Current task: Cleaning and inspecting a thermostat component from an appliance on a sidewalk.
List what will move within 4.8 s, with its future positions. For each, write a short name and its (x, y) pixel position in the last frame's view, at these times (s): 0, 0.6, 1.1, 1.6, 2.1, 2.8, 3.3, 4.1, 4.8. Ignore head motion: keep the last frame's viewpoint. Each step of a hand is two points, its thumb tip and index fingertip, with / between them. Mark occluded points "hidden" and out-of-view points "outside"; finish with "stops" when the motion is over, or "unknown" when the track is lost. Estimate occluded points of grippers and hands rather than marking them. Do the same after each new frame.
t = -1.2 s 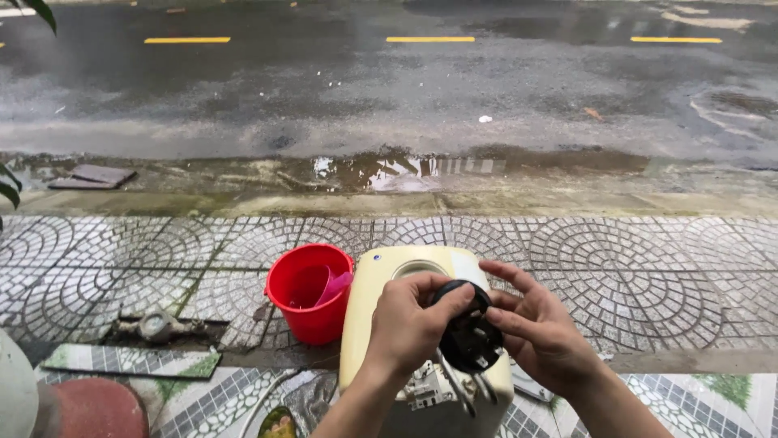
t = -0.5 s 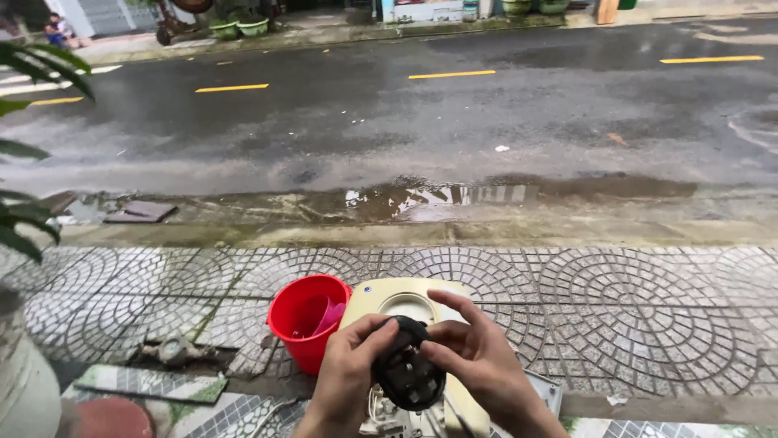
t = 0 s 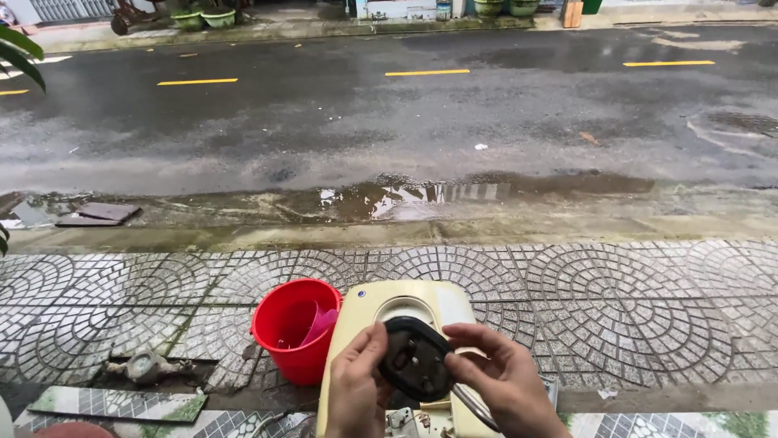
heating element with black oval gasket: (416, 360) (416, 360) (435, 362) (430, 383) (428, 382) (433, 362) (439, 370) (423, 343) (416, 336)
left hand: (383, 323)/(403, 328) (387, 319)/(409, 329) (412, 328)/(426, 333) (411, 350)/(424, 346) (409, 344)/(425, 346) (409, 357)/(423, 347) (400, 349)/(412, 371) (402, 339)/(409, 337) (392, 329)/(407, 320)
right hand: (447, 364)/(442, 333) (443, 348)/(453, 316) (452, 343)/(460, 311) (443, 372)/(436, 342) (441, 370)/(427, 348) (458, 352)/(437, 335) (469, 361)/(441, 342) (450, 332)/(441, 337) (436, 315)/(437, 326)

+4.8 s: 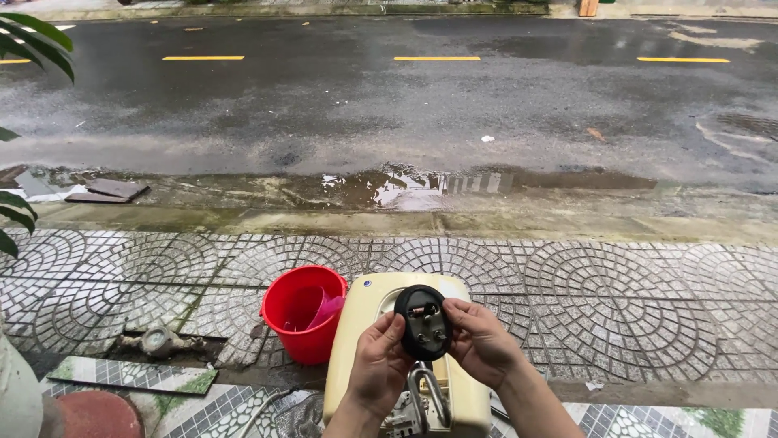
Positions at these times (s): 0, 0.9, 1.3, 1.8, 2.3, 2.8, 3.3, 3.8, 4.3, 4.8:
heating element with black oval gasket: (423, 324) (437, 303) (438, 305) (437, 307) (456, 306) (440, 313) (424, 312) (431, 314) (434, 315) (417, 307)
left hand: (402, 317)/(416, 309) (416, 291)/(420, 292) (414, 296)/(420, 296) (414, 297)/(423, 299) (302, 257)/(312, 260) (380, 288)/(386, 290) (412, 295)/(417, 304) (408, 296)/(418, 302) (408, 299)/(421, 301) (394, 288)/(410, 292)
right hand: (442, 306)/(443, 315) (455, 283)/(448, 289) (457, 279)/(449, 289) (462, 281)/(452, 292) (479, 281)/(469, 291) (465, 290)/(456, 296) (446, 287)/(436, 296) (454, 286)/(438, 292) (454, 281)/(442, 289) (431, 308)/(431, 290)

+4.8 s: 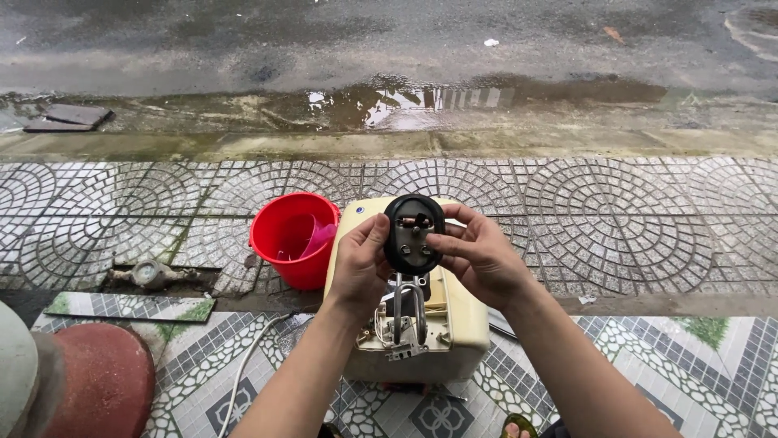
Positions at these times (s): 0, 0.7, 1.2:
heating element with black oval gasket: (413, 235) (429, 225) (403, 243)
left hand: (386, 214)/(405, 218) (423, 273)/(397, 190) (411, 273)/(411, 210)
right hand: (429, 235)/(430, 216) (427, 243)/(448, 222) (401, 268)/(414, 258)

